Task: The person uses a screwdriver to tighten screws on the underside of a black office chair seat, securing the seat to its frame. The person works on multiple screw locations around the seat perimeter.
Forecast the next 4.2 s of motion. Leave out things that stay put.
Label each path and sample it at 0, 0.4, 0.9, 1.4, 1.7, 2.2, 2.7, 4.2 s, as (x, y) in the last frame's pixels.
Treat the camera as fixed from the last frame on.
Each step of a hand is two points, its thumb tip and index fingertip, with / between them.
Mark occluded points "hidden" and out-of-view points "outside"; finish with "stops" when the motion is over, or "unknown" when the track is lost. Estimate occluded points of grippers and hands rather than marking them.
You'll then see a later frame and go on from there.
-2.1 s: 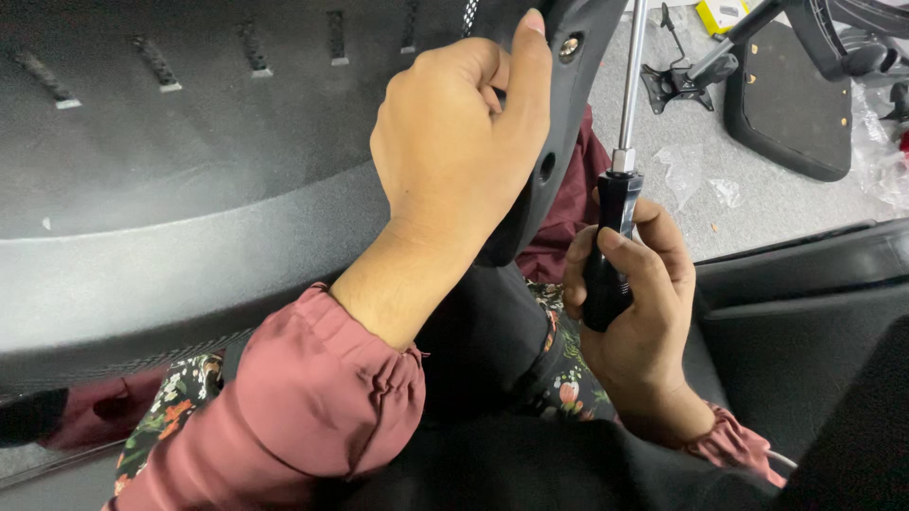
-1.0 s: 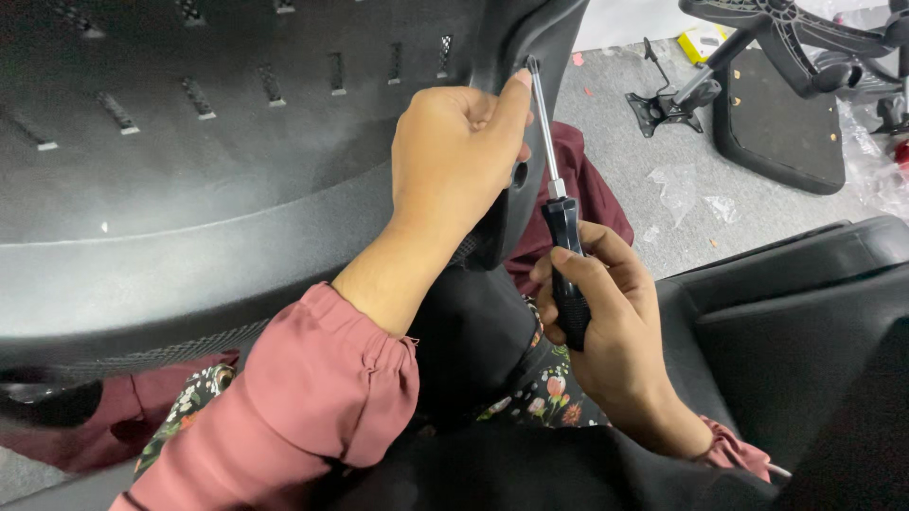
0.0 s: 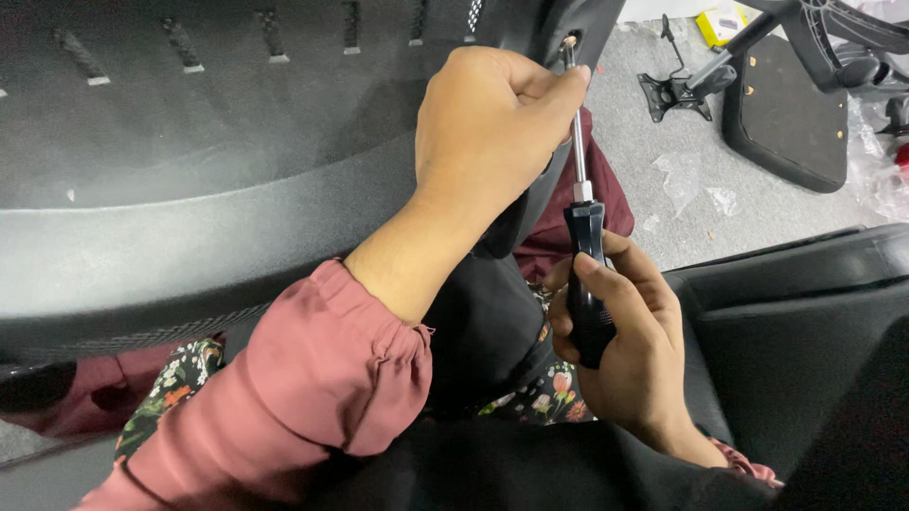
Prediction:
black-handled screwdriver: (584, 212) (584, 219) (599, 212) (616, 218) (626, 224) (635, 211) (637, 219) (636, 210)
black office chair seat with armrests: (277, 114) (283, 107) (282, 82) (222, 21) outside outside outside outside
brass screw: (570, 41) (572, 50) (585, 42) stops
left hand: (583, 76)/(566, 126) (581, 84)/(567, 130) (579, 66)/(569, 121) (532, 114)/(511, 91) (500, 222)/(530, 75) (506, 163)/(516, 93) (491, 177)/(509, 119) (495, 172)/(508, 103)
right hand: (596, 264)/(579, 239) (598, 268)/(578, 243) (595, 277)/(594, 230) (615, 282)/(601, 230) (623, 287)/(609, 233) (640, 269)/(642, 214) (685, 267)/(636, 237) (644, 250)/(617, 202)

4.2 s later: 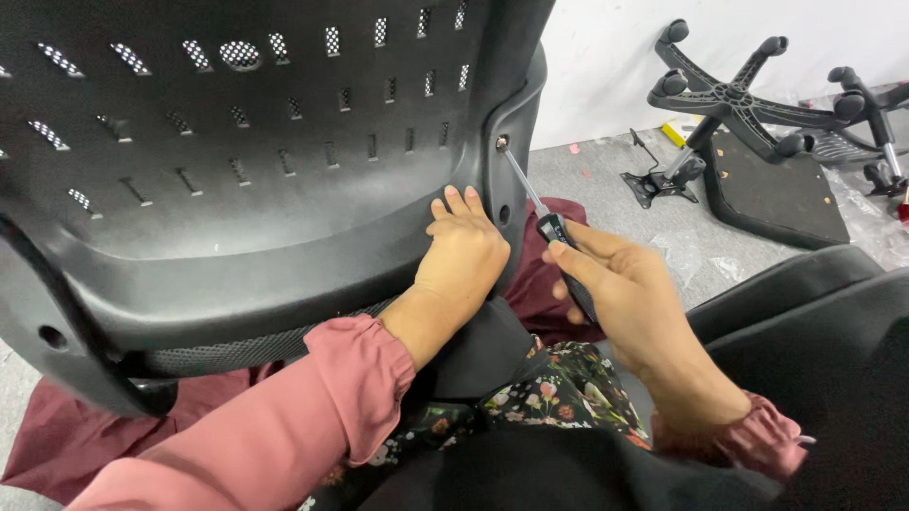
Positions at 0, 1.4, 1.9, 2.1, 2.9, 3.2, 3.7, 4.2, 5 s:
black-handled screwdriver: (550, 229) (530, 240) (521, 244) (526, 233) (538, 229) (562, 220) (562, 220) (549, 229) (519, 239)
black office chair seat with armrests: (284, 156) (282, 146) (278, 131) (281, 129) (287, 130) (289, 129) (290, 121) (282, 124) (265, 132)
left hand: (469, 234)/(467, 188) (481, 89)/(508, 41) (437, 128)/(473, 62) (445, 127)/(476, 61) (454, 132)/(483, 57) (454, 131)/(486, 52) (461, 133)/(491, 50) (474, 112)/(498, 49) (505, 74)/(506, 49)
right hand: (557, 250)/(542, 228) (528, 286)/(539, 230) (519, 281)/(529, 228) (549, 247)/(523, 230) (545, 259)/(543, 240) (603, 217)/(555, 229) (581, 259)/(589, 228) (595, 243)/(552, 260) (553, 264)/(515, 258)

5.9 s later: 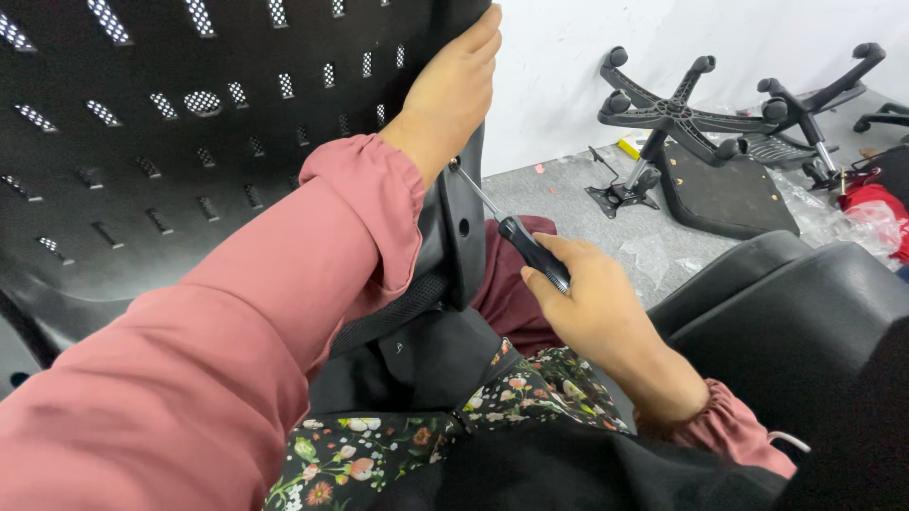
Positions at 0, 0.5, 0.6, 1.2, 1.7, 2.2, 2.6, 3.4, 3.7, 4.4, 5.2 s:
black-handled screwdriver: (511, 230) (495, 233) (498, 228) (492, 240) (515, 226) (501, 233) (502, 236) (516, 228) (513, 234) (501, 240) (499, 244)
black office chair seat with armrests: (249, 163) (245, 168) (245, 168) (242, 163) (249, 163) (246, 167) (246, 178) (246, 172) (251, 178) (266, 209) (267, 230)
left hand: (460, 105)/(466, 73) (457, 107)/(456, 79) (457, 107)/(455, 80) (457, 108)/(461, 71) (461, 112)/(463, 80) (459, 106)/(466, 75) (464, 103)/(471, 73) (457, 107)/(464, 79) (458, 109)/(465, 83) (490, 109)/(497, 77) (463, 132)/(481, 89)
right hand: (520, 267)/(529, 231) (523, 240)/(492, 244) (525, 234)/(490, 241) (501, 284)/(500, 240) (554, 229)/(523, 235) (508, 265)/(518, 230) (539, 239)/(499, 244) (558, 233)/(522, 240) (547, 240)/(517, 245) (498, 266)/(505, 226) (515, 257)/(499, 233)

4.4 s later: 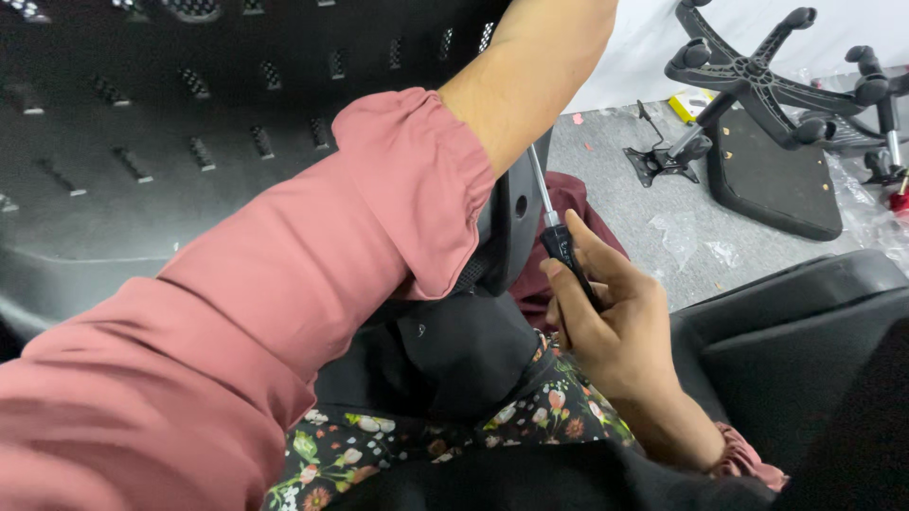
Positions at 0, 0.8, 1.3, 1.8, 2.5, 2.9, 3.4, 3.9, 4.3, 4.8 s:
black office chair seat with armrests: (263, 142) (263, 173) (273, 179) (266, 183) (274, 186) (280, 206) (285, 217) (285, 215) (281, 209) (281, 201)
left hand: (563, 59)/(581, 15) (528, 85)/(564, 31) (521, 226)/(518, 188) (406, 269)/(428, 282) (385, 270)/(441, 286) (369, 276)/(453, 292) (366, 282)/(461, 295) (367, 280)/(457, 290) (375, 279)/(450, 292) (400, 284)/(452, 296)
right hand: (549, 273)/(563, 220) (577, 270)/(554, 230) (568, 270)/(559, 212) (554, 279)/(551, 223) (549, 284)/(555, 222) (547, 287)/(551, 230) (545, 281)/(552, 226) (546, 282)/(556, 224) (560, 285)/(567, 223) (565, 275)/(555, 219)

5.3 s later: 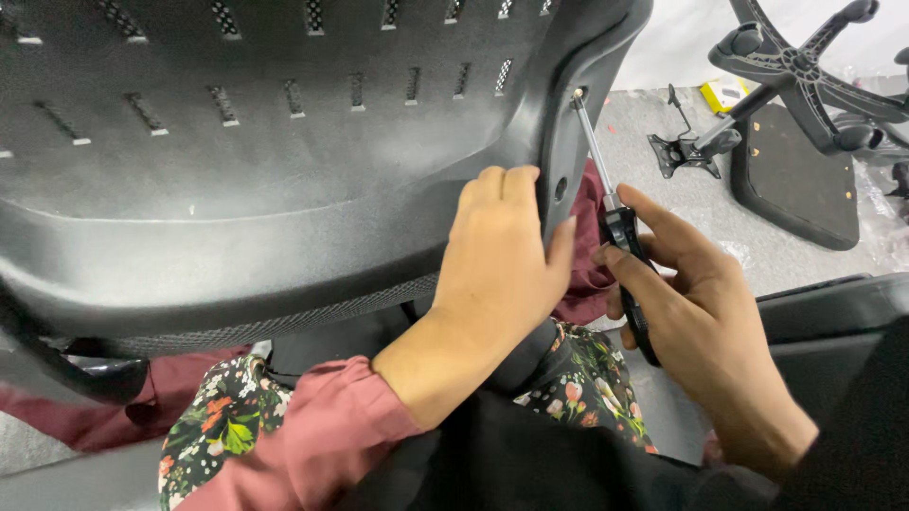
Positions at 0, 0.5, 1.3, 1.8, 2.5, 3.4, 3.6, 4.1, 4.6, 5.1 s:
black-handled screwdriver: (618, 223) (627, 213) (628, 214) (615, 214) (600, 207) (617, 276) (617, 273) (621, 259) (620, 279) (648, 312)
black office chair seat with armrests: (298, 135) (307, 139) (304, 134) (308, 114) (276, 83) (247, 110) (227, 119) (243, 75) (244, 102) (282, 174)
brass screw: (578, 94) (584, 89) (580, 85) (609, 106) stops
left hand: (571, 221)/(538, 168) (582, 196)/(548, 101) (556, 173)/(526, 135) (543, 246)/(536, 163) (479, 252)/(464, 154) (103, 178)/outside outside outside outside (648, 321)/(610, 319)
right hand: (607, 258)/(617, 193) (659, 232)/(620, 184) (632, 244)/(629, 209) (559, 229)/(586, 237) (530, 243)/(575, 215) (528, 314)/(591, 288) (523, 310)/(590, 285) (537, 296)/(595, 275) (535, 310)/(591, 295) (603, 355)/(619, 287)

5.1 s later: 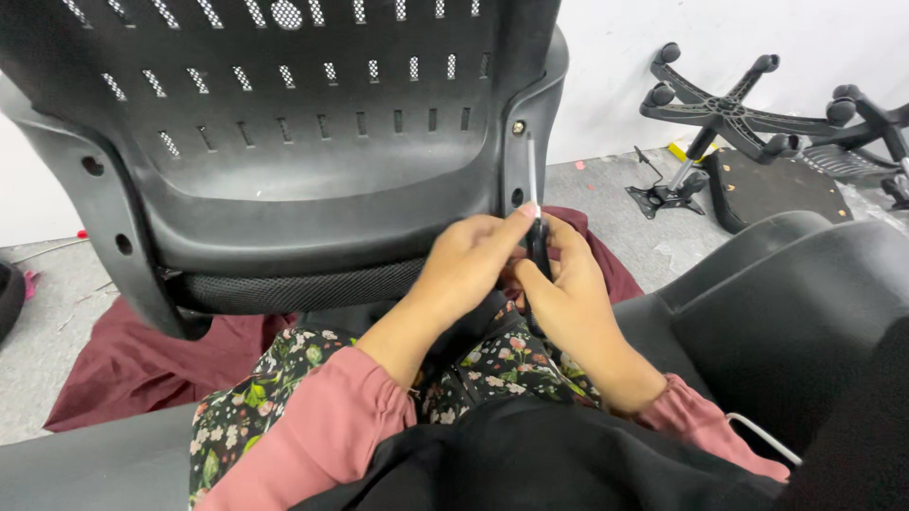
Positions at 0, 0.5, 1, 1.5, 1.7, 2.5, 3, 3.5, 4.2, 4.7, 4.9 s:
black-handled screwdriver: (537, 227) (519, 231) (500, 229) (516, 217) (520, 224) (553, 234) (558, 216) (549, 208) (540, 187) (547, 187) (545, 196)
left hand: (519, 213)/(515, 235) (522, 200)/(529, 236) (507, 193)/(519, 224) (526, 187)/(528, 219) (532, 198)/(529, 235) (444, 218)/(467, 239) (400, 200)/(463, 244) (449, 220)/(433, 216) (450, 234)/(454, 206) stops
right hand: (522, 265)/(529, 228) (539, 231)/(536, 209) (536, 177)/(534, 164) (534, 242)/(530, 228) (525, 266)/(525, 241) (579, 258)/(557, 255) (570, 238)/(556, 242) (562, 221)/(544, 239) (550, 199)/(538, 200) (561, 199)/(556, 206) (545, 227)/(559, 213)

